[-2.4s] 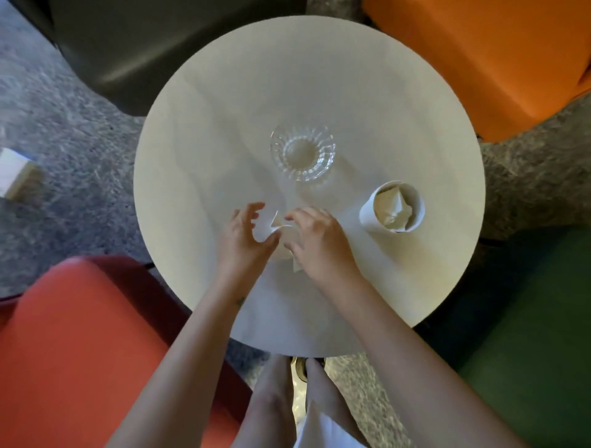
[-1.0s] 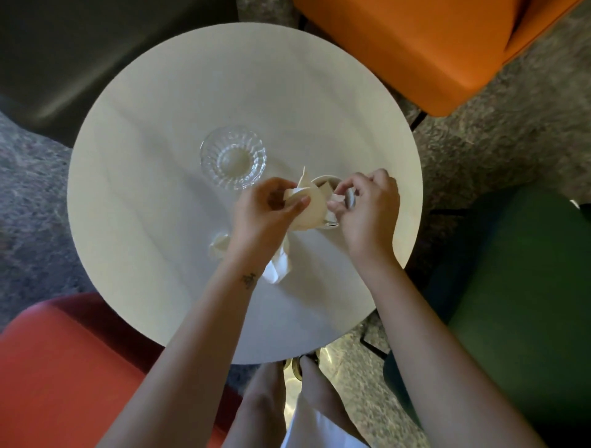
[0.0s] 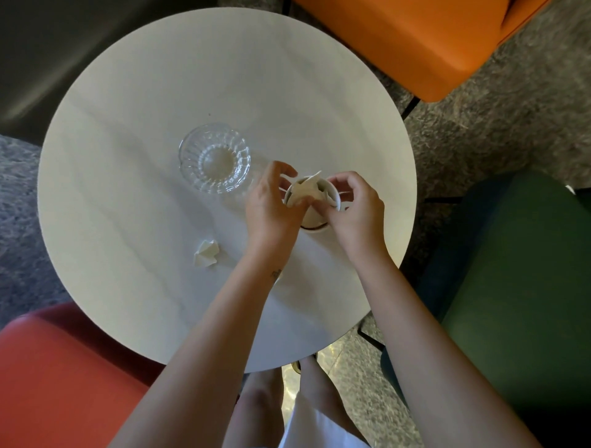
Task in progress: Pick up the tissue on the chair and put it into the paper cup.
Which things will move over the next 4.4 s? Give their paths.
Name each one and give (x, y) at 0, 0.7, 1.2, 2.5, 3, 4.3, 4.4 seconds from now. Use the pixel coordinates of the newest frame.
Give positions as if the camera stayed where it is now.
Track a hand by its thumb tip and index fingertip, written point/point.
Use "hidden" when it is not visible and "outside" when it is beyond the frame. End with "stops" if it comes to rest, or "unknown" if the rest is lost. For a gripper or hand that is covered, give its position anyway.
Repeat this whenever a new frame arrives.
stack of white paper cups: (314, 205) (313, 205) (314, 207) (306, 210) (301, 203) (282, 221) (282, 221)
folded cream tissue: (308, 193) (308, 199) (313, 201) (307, 202) (302, 195) (297, 197) (297, 197)
large crumpled white tissue: (262, 266) (262, 266) (262, 266) (262, 266) (262, 266) (266, 255) (263, 251)
left hand: (313, 195)/(298, 175) (304, 195)/(302, 183) (214, 238)/(201, 223) (323, 235)/(297, 178) (321, 221)/(301, 177) (227, 240)/(222, 211) (224, 238)/(221, 211)
right hand: (309, 195)/(323, 185) (316, 198)/(327, 186) (245, 213)/(246, 195) (319, 228)/(320, 210) (305, 207)/(300, 203) (277, 289)/(259, 276) (269, 278)/(253, 269)

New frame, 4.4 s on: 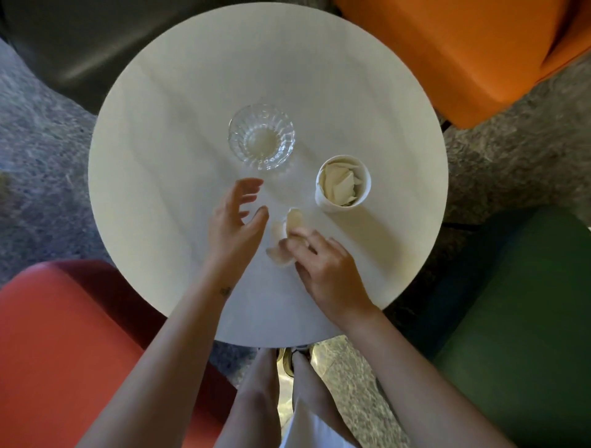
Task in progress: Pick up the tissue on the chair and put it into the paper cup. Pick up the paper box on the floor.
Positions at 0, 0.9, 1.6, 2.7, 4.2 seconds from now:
large crumpled white tissue: (288, 235) (343, 169) hidden hidden hidden
left hand: (263, 208)/(265, 182) (284, 186)/(281, 158) unknown
right hand: (299, 252)/(285, 242) (336, 192)/(339, 153) unknown

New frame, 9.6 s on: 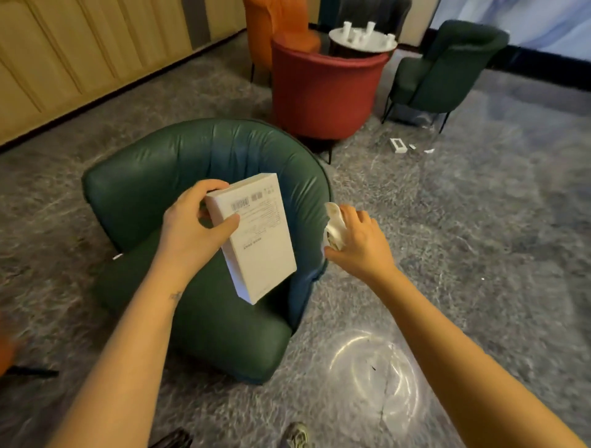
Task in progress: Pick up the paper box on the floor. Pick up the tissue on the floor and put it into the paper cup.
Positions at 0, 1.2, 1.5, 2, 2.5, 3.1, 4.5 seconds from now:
stack of white paper cups: (333, 237) (528, 158) (487, 153) (441, 261) (376, 337) (366, 341) (372, 341)
white paper box: (254, 236) (487, 119) (462, 133) (423, 289) (365, 374) (351, 383) (359, 382)
large crumpled white tissue: (334, 224) (534, 149) (487, 143) (437, 255) (373, 333) (364, 338) (378, 344)
left hand: (236, 219)/(229, 189) (487, 104)/(492, 87) (453, 128)/(451, 110) (418, 292)/(406, 282) (364, 379)/(358, 379) (347, 396)/(342, 393) (378, 372)/(365, 365)
right hand: (327, 246)/(337, 211) (525, 160)/(540, 138) (487, 155)/(486, 134) (444, 269)/(428, 248) (378, 343)/(366, 328) (367, 348)/(354, 332) (370, 366)/(364, 356)

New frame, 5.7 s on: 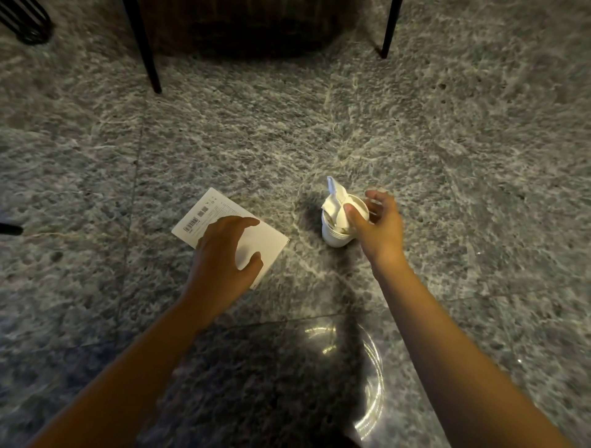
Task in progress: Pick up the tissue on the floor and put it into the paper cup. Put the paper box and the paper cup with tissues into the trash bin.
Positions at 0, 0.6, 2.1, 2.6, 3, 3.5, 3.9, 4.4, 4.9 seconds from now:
stack of white paper cups: (343, 224) (344, 225) outside hidden hidden hidden hidden hidden hidden
white paper box: (229, 236) (230, 236) outside hidden hidden hidden hidden hidden hidden
large crumpled white tissue: (338, 202) (342, 207) outside hidden hidden hidden hidden hidden hidden
left hand: (257, 253)/(254, 221) (260, 257)/(232, 213) (536, 88)/outside unknown
right hand: (346, 204)/(363, 193) (346, 215)/(355, 211) outside unknown

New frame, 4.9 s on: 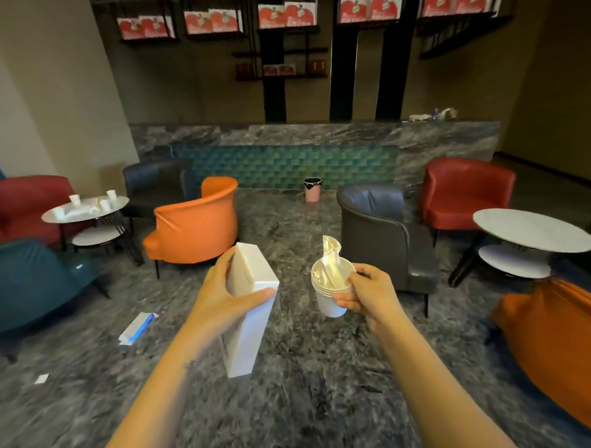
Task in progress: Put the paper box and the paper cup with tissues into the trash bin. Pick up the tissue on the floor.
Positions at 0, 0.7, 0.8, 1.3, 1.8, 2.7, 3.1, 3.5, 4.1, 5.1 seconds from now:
stack of white paper cups: (332, 287) (329, 168) (329, 162) (318, 147) (320, 138) (318, 138) (317, 154) (313, 163) (313, 163) hidden
white paper box: (248, 307) (304, 172) (305, 166) (298, 147) (306, 138) (310, 137) (310, 153) (310, 163) (310, 163) hidden
large crumpled white tissue: (331, 263) (329, 161) (329, 156) (318, 143) (320, 135) (318, 136) (317, 153) (313, 158) hidden hidden
left hand: (270, 290)/(241, 240) (312, 161)/(303, 152) (313, 156)/(303, 147) (303, 139)/(296, 134) (309, 133)/(305, 129) (311, 134)/(308, 132) (312, 150)/(309, 148) (311, 160)/(309, 156) (306, 146)/(306, 145) (293, 116)/(290, 113)
right hand: (348, 274)/(340, 269) (336, 167)/(333, 165) (335, 161)/(333, 160) (322, 146)/(321, 146) (323, 137)/(323, 138) (320, 138)/(320, 138) (318, 153)/(318, 154) (316, 163)/(318, 165) (309, 145)/(308, 146) (289, 115)/(287, 114)

